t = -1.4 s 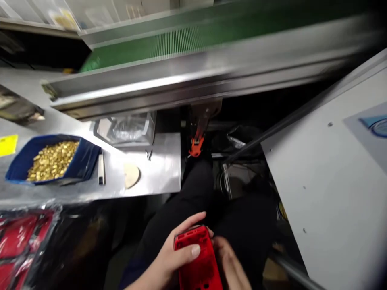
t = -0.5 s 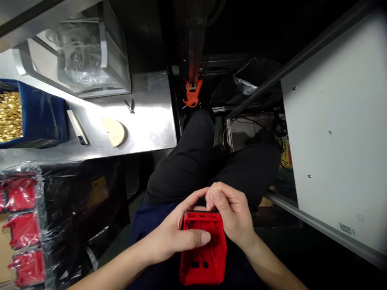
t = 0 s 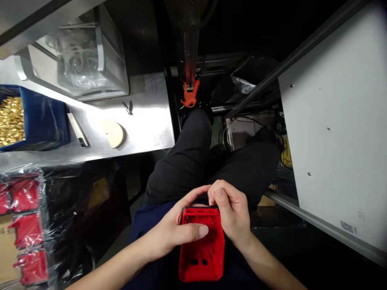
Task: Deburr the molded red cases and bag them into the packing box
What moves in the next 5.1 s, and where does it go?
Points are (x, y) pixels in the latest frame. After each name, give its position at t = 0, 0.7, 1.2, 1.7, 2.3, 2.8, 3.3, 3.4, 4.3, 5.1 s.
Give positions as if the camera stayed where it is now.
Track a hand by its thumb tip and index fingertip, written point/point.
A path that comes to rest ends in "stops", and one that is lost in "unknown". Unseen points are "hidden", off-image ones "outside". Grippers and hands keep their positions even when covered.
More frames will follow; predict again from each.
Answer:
red and black molded case: (201, 245) (201, 246) (199, 246) (199, 245) (196, 242) (191, 243) (189, 245) (190, 244) (188, 247) (187, 243)
left hand: (209, 230)/(210, 190) (208, 228)/(209, 190) (207, 229)/(208, 191) (204, 227)/(206, 189) (202, 228)/(206, 188) (203, 268)/(213, 206) (202, 283)/(212, 219) (202, 282)/(211, 217) (207, 260)/(202, 238) (204, 251)/(200, 231)
right hand: (214, 190)/(210, 207) (212, 192)/(206, 208) (210, 192)/(203, 210) (215, 187)/(211, 206) (217, 204)/(203, 207) (197, 204)/(192, 208) (196, 205)/(194, 216) (196, 198)/(197, 210) (189, 211)/(186, 219) (190, 209)/(185, 214)

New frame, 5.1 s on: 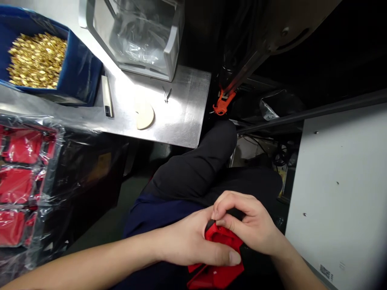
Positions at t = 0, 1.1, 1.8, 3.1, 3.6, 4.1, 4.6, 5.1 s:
red and black molded case: (219, 253) (163, 211) (177, 205) (189, 212) (188, 214) (186, 213) (187, 211) (185, 200)
metal nail clipper: (166, 95) (177, 114) (183, 187) (192, 191) (184, 193) (187, 186) (181, 120) (179, 119)
left hand: (243, 267)/(230, 244) (142, 206)/(180, 180) (177, 215)/(186, 174) (192, 217)/(196, 181) (193, 216)/(200, 185) (188, 211)/(197, 192) (183, 214)/(195, 181) (190, 189)/(187, 175)
right hand: (220, 219)/(218, 223) (178, 115)/(178, 112) (187, 194)/(181, 187) (199, 198)/(192, 190) (195, 200)/(184, 190) (200, 192)/(190, 184) (180, 124)/(181, 120) (195, 195)/(192, 192)

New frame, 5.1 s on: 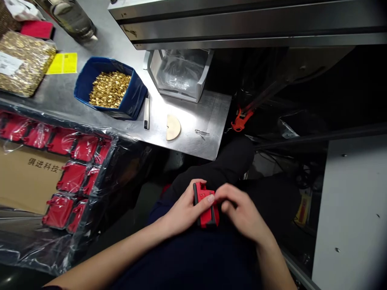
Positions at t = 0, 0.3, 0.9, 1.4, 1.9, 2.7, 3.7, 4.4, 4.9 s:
red and black molded case: (207, 206) (219, 208) (228, 217) (225, 219) (215, 211) (218, 205) (222, 200) (226, 204) (174, 201)
left hand: (212, 196)/(207, 184) (218, 182)/(223, 184) (228, 202)/(235, 198) (223, 193)/(235, 205) (217, 194)/(225, 195) (214, 184)/(226, 187) (220, 202)/(221, 171) (214, 231)/(215, 173) (166, 174)/(184, 173)
right hand: (217, 201)/(213, 199) (217, 229)/(216, 232) (227, 224)/(221, 224) (224, 218)/(218, 219) (235, 212)/(216, 216) (215, 224)/(211, 224) (229, 199)/(219, 197) unknown

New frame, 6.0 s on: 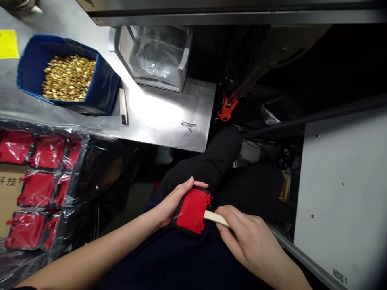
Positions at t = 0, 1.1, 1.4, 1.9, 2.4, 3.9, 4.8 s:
cream half-round felt pad: (215, 217) (196, 219) (205, 218) (196, 212) (203, 213) (207, 214) (205, 202)
right hand: (220, 226)/(214, 220) (202, 226)/(203, 222) (205, 221)/(205, 216) (203, 220)/(206, 220) (207, 219)/(211, 220) (207, 217)/(211, 220) (209, 212)/(210, 212)

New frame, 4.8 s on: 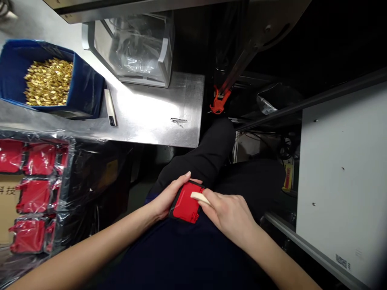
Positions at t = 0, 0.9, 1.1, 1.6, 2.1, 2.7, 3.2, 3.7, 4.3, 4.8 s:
red and black molded case: (188, 202) (181, 205) (176, 207) (150, 187) (149, 186) (178, 228) (190, 226) (176, 190) (166, 172) (199, 156)
cream half-round felt pad: (200, 198) (158, 141) (143, 122) (140, 119) stops
orange air blow gun: (220, 101) (220, 101) (220, 101) (214, 105) (218, 171) (224, 210) (223, 188) (213, 117) (216, 100) (216, 101)
left hand: (191, 173)/(202, 184) (180, 171)/(197, 188) (171, 174)/(193, 179) (142, 165)/(168, 165) (136, 168)/(156, 164) (182, 245)/(179, 180) (183, 240)/(192, 180) (169, 190)/(182, 170) (154, 157)/(172, 152) (175, 134)/(182, 125)
right hand: (203, 208)/(204, 207) (152, 140)/(164, 144) (151, 116)/(161, 114) (219, 102)/(211, 98) (225, 167)/(217, 157) (247, 213)/(252, 214) (245, 194)/(249, 194) (221, 110)/(212, 108) (226, 102)/(221, 97) (204, 159)/(200, 157)

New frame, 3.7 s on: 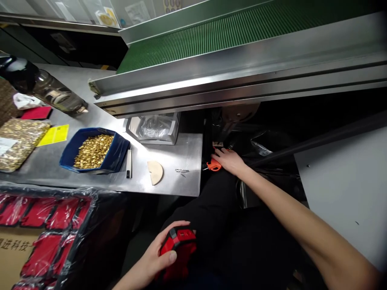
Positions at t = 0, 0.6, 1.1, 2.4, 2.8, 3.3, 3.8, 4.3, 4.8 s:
red and black molded case: (178, 252) (170, 230) (200, 212) (184, 176) (184, 176) (184, 176) (184, 176) (184, 176) (184, 233)
orange air blow gun: (215, 164) (216, 150) stops
small clear plastic bag: hidden hidden hidden (148, 129) (217, 182) (225, 221) (195, 230) (165, 231) (174, 215)
left hand: (172, 250)/(186, 223) (161, 211)/(178, 203) (180, 188)/(187, 178) (146, 125)/(149, 132) (197, 189)/(199, 193) (211, 225)/(215, 224) (179, 240)/(178, 241) (154, 227)/(142, 243) (169, 212)/(162, 232)
right hand: (221, 159)/(213, 156) (224, 153)/(220, 148) (205, 213)/(204, 207) (212, 207)/(208, 206) (198, 195)/(196, 192) (231, 232)/(233, 245) (205, 239)/(204, 226) (183, 186)/(183, 191) (192, 247)/(190, 243)

